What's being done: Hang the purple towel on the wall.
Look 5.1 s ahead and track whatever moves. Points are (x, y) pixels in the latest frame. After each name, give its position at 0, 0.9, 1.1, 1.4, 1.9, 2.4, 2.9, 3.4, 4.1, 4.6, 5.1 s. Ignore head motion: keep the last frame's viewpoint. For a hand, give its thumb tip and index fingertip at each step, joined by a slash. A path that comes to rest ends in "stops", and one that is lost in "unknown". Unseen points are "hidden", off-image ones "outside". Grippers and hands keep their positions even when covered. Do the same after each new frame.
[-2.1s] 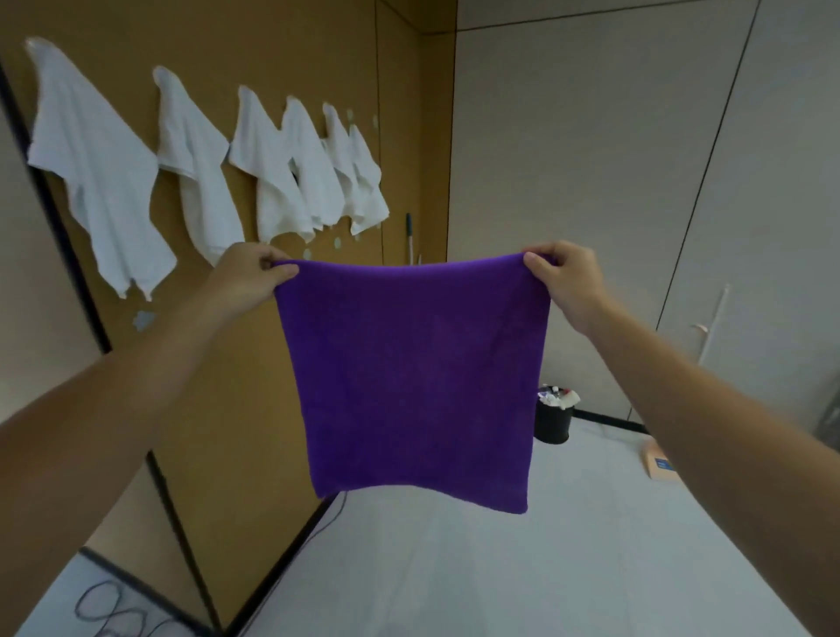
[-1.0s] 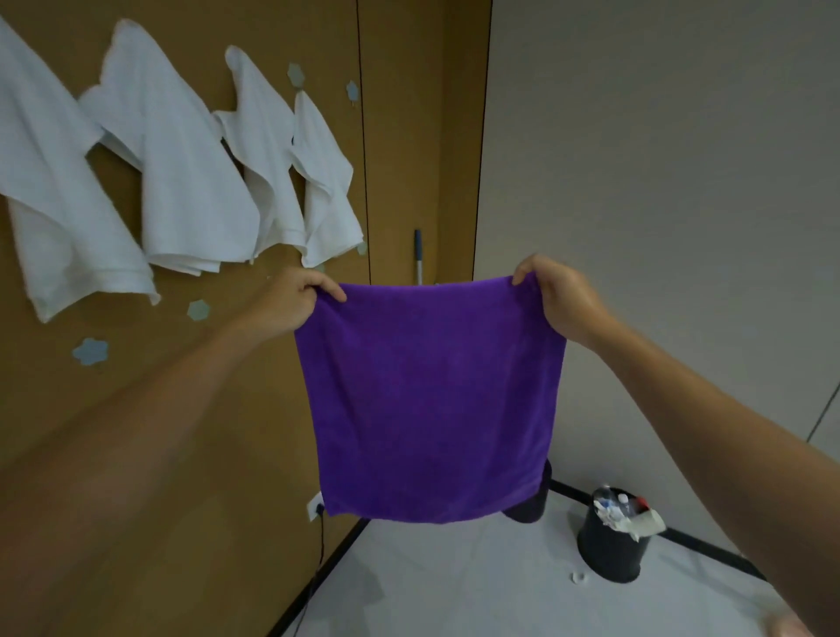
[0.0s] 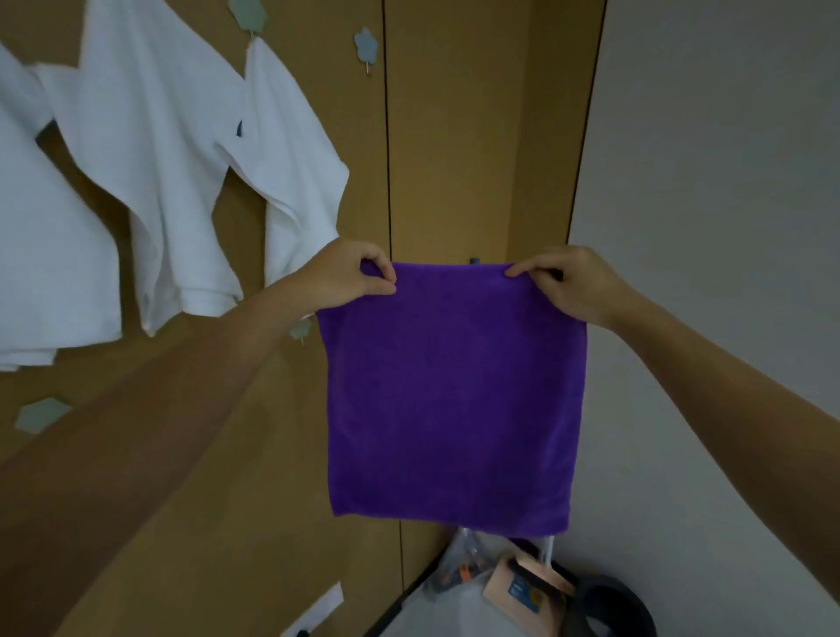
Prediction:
purple towel: (453, 397) (459, 268) (456, 238) (459, 189) (459, 156) (437, 144) (433, 151) (433, 160) (450, 162) stops
left hand: (397, 286)/(398, 283) (383, 189)/(404, 191) (387, 162)/(403, 164) (395, 129)/(401, 127) (360, 65)/(366, 55) (343, 55)/(350, 47) (362, 79)/(367, 73) (362, 91)/(362, 93) (382, 110)/(368, 76) (388, 135)/(355, 103) (357, 201)/(325, 159)
right hand: (538, 271)/(509, 275) (440, 187)/(425, 176) (436, 165)/(422, 157) (430, 122)/(414, 116) (392, 68)/(386, 55) (377, 58)/(369, 51) (379, 81)/(371, 64) (383, 83)/(380, 85) (395, 106)/(393, 76) (407, 136)/(403, 96) (371, 193)/(365, 145)

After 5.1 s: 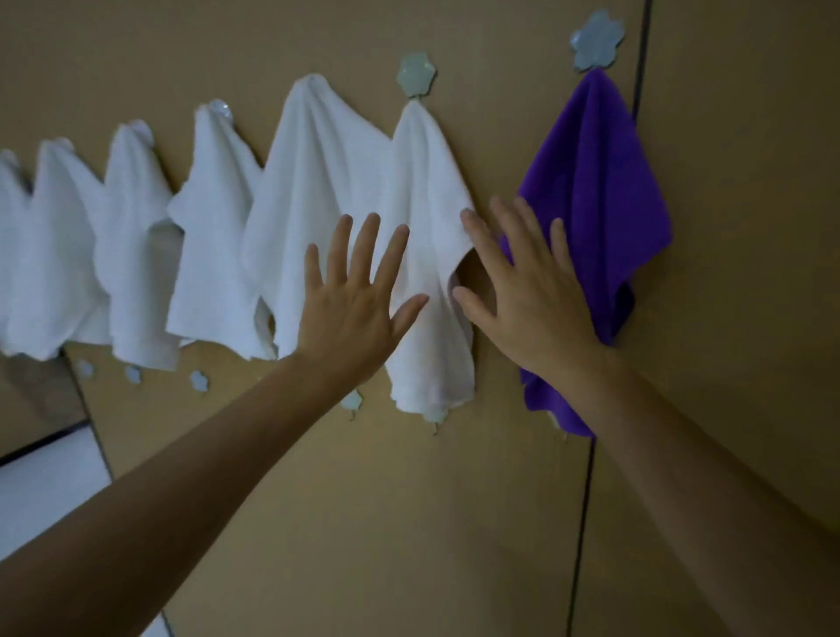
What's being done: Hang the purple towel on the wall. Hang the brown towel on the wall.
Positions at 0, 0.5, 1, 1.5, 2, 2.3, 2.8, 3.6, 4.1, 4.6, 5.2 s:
left hand: (422, 293)/(397, 235) outside outside outside unknown
right hand: (458, 284)/(473, 211) (51, 475)/(80, 385) outside outside outside unknown

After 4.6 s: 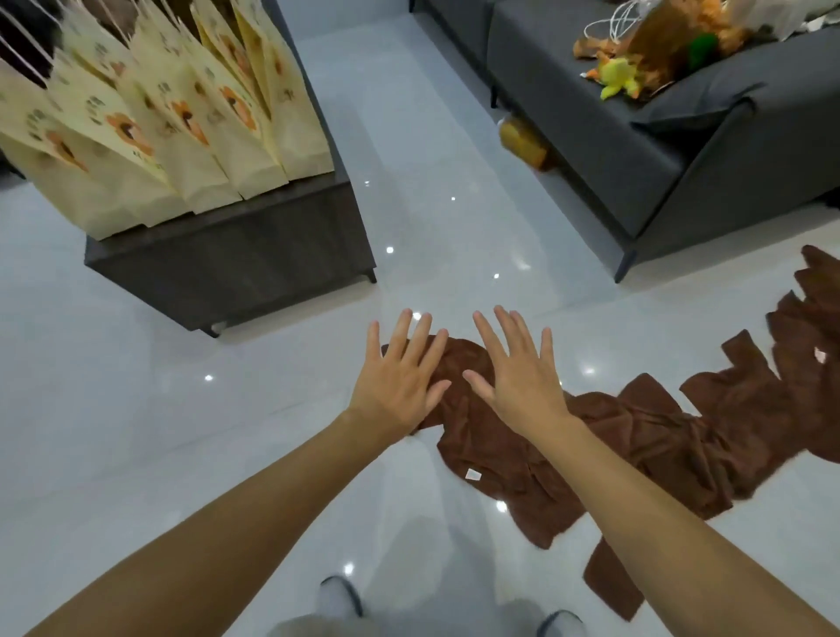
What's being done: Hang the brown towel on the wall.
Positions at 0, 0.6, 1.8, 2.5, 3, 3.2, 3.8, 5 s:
brown towel: (462, 407) (462, 407) (462, 407) (454, 414) (455, 412) (456, 411) (469, 417) (456, 370)
left hand: (443, 385)/(432, 336) (442, 388)/(436, 359) (465, 439)/(466, 415) (470, 408)/(469, 394) (469, 396)/(470, 388) (465, 388)/(464, 396) (478, 418)/(480, 408) (437, 345)/(425, 324)
right hand: (465, 371)/(480, 312) (460, 399)/(468, 367) (480, 424)/(491, 395) (469, 420)/(480, 392) (467, 400)/(469, 392) (474, 392)/(470, 394) (500, 368)/(492, 372) (487, 380)/(484, 367)

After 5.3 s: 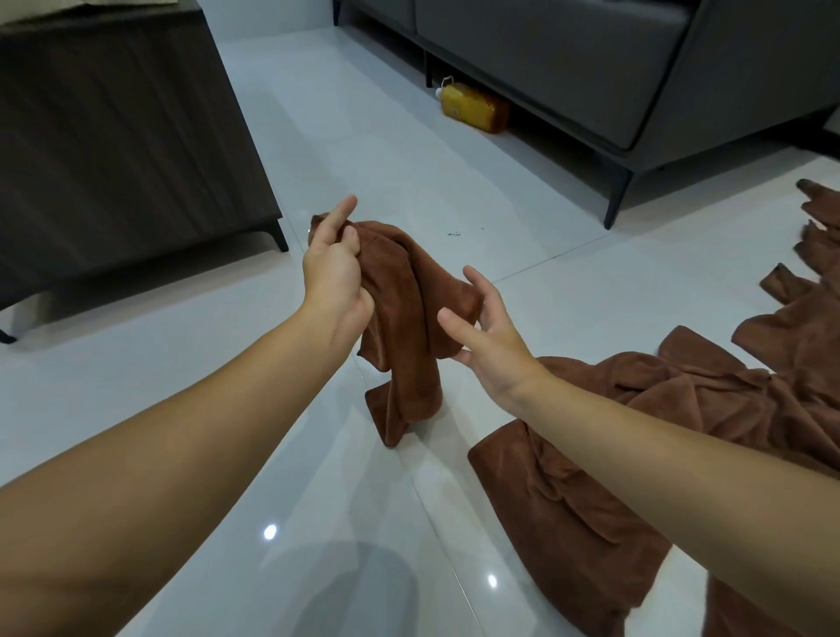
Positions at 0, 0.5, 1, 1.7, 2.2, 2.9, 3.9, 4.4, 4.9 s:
brown towel: (407, 315) (419, 323) (438, 310) (414, 298) (415, 283) (402, 260) (416, 260) (468, 63) hidden
left hand: (350, 238)/(356, 202) (369, 228)/(369, 214) (343, 248)/(341, 230) (347, 212)/(340, 178) (289, 183)/(304, 160) (246, 179)/(265, 173) (287, 209)/(288, 184) outside unknown
right hand: (438, 312)/(460, 270) (494, 253)/(485, 235) (540, 218)/(540, 196) (503, 243)/(483, 207) (518, 166)/(495, 157) (528, 151)/(523, 151) (543, 163)/(539, 143) outside unknown

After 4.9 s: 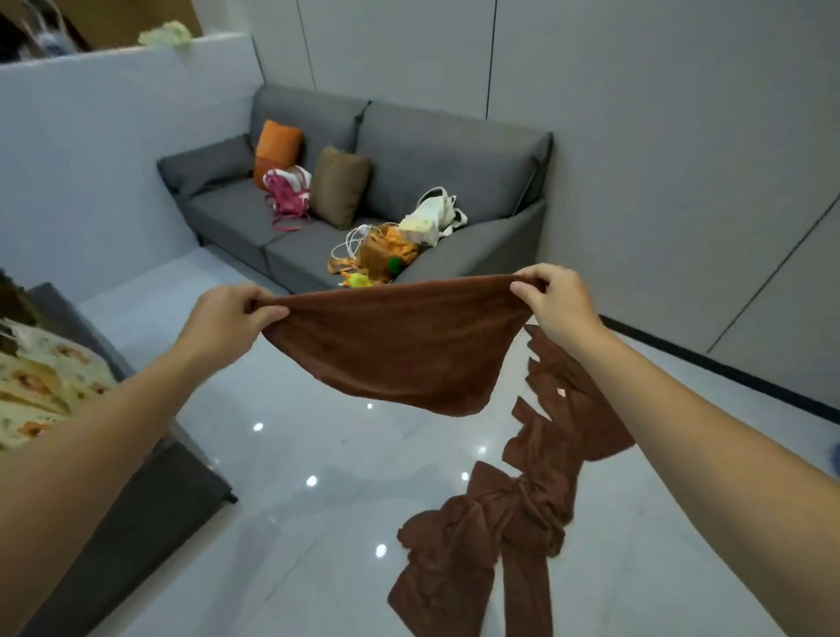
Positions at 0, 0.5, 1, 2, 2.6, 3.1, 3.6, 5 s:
brown towel: (407, 339) (693, 158) hidden hidden hidden hidden hidden hidden
left hand: (284, 304)/(280, 310) (525, 22)/(511, 28) unknown
right hand: (511, 283)/(510, 279) outside unknown

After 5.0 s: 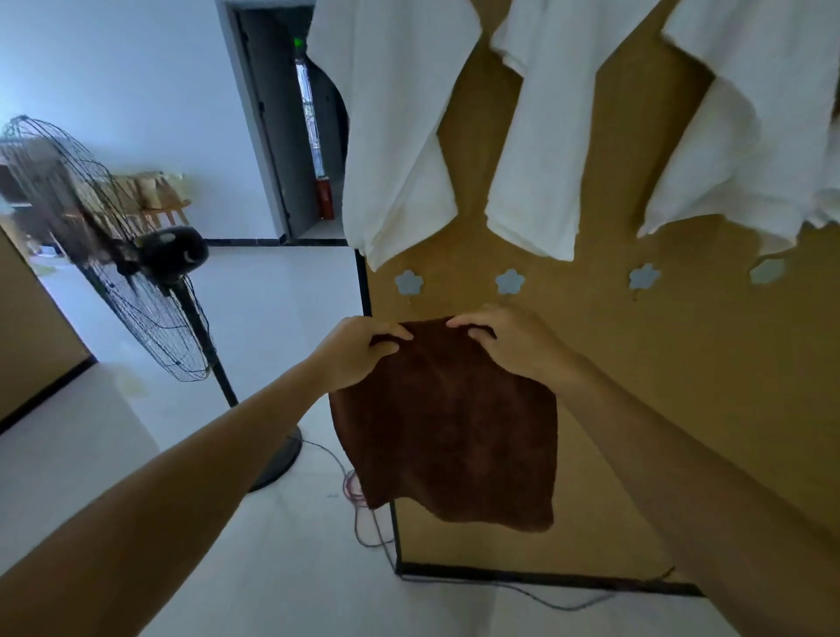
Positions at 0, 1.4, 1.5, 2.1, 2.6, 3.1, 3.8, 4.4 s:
brown towel: (449, 423) (410, 366) (410, 371) (406, 374) (404, 374) (404, 374) (404, 374) hidden
left hand: (394, 341)/(413, 337) (385, 325)/(402, 302) (391, 327)/(404, 305) (404, 330)/(407, 329) (400, 344)/(390, 325) (376, 357)/(369, 316) (222, 422)/(179, 366) unknown
right hand: (470, 325)/(446, 320) (436, 326)/(419, 306) (430, 325)/(419, 305) (423, 325)/(424, 317) (418, 332)/(429, 313) (403, 352)/(421, 309) (256, 414)/(264, 353) outside

